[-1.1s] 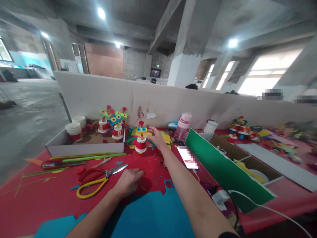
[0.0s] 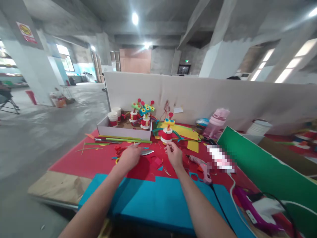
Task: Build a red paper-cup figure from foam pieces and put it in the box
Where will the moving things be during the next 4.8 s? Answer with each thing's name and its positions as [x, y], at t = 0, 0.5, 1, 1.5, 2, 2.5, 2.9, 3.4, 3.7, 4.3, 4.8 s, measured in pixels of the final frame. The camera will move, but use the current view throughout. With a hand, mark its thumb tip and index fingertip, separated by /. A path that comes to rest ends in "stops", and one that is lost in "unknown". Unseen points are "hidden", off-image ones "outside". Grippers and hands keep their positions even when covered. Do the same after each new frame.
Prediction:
yellow-handled and red-handled scissors bunch: [135, 155] [117, 151] [93, 153] stops
left hand: [138, 154]/[141, 154] [111, 158]/[116, 148] [105, 157]/[110, 152] [150, 149]/[159, 144] [144, 150]/[153, 146] [147, 152]/[157, 151] [148, 147]/[155, 142] [165, 134]/[160, 127] [169, 140]/[164, 136] [155, 144]/[159, 138] [157, 123]/[155, 116]
right hand: [167, 146]/[165, 145] [167, 147]/[165, 146] [172, 144]/[169, 142] [176, 144]/[173, 142] [173, 145]/[169, 143] [169, 146]/[167, 145] [171, 142]/[167, 151] [172, 142]/[168, 150] [176, 141]/[172, 149] [183, 128]/[183, 128] [172, 122]/[171, 118]

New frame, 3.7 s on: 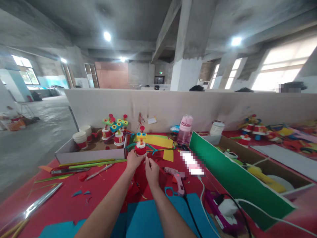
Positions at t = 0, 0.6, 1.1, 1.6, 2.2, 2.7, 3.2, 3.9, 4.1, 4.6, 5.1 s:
left hand: [144, 155]/[139, 151] [127, 164]/[131, 156] [129, 139]/[127, 132] [140, 140]/[139, 131] [141, 142]/[140, 133] [141, 144]/[139, 135] [142, 145]/[139, 136] [141, 144]/[139, 134] [140, 143]/[139, 134] [139, 143]/[139, 132] [140, 141]/[141, 136]
right hand: [147, 158]/[145, 166] [153, 142]/[155, 141] [144, 137]/[143, 132] [144, 142]/[143, 136] [140, 148]/[142, 139] [140, 148]/[142, 142] [140, 148]/[142, 143] [140, 145]/[142, 137] [141, 143]/[142, 135] [140, 140]/[141, 134] [142, 138]/[143, 136]

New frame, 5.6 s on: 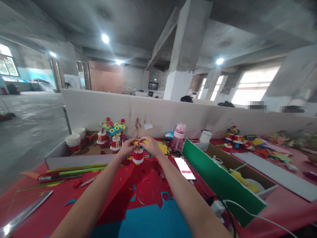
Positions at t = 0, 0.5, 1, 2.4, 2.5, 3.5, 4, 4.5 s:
red paper-cup figure with yellow head: [138, 154] [138, 154] [138, 154] [139, 153] [139, 153] [138, 151] [108, 139] hidden
left hand: [139, 146]/[140, 142] [139, 146]/[140, 142] [139, 146]/[140, 142] [126, 155]/[127, 149] [126, 160]/[126, 153] [140, 152]/[135, 148] [111, 139]/[105, 135] unknown
right hand: [140, 142]/[139, 142] [140, 140]/[140, 142] [140, 140]/[140, 142] [153, 154]/[149, 156] [147, 161]/[142, 164] [143, 168]/[140, 171] [143, 169]/[140, 172] [141, 170]/[140, 174]

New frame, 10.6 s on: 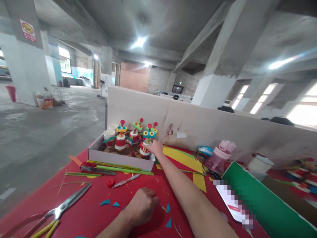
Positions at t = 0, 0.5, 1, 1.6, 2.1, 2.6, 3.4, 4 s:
right hand: [143, 144]/[150, 143] [144, 145]/[151, 143] [158, 132]/[157, 135] [155, 137]/[155, 139] [155, 140]/[155, 141] [156, 139]/[156, 139] [153, 135]/[154, 136] [154, 138]/[155, 140]

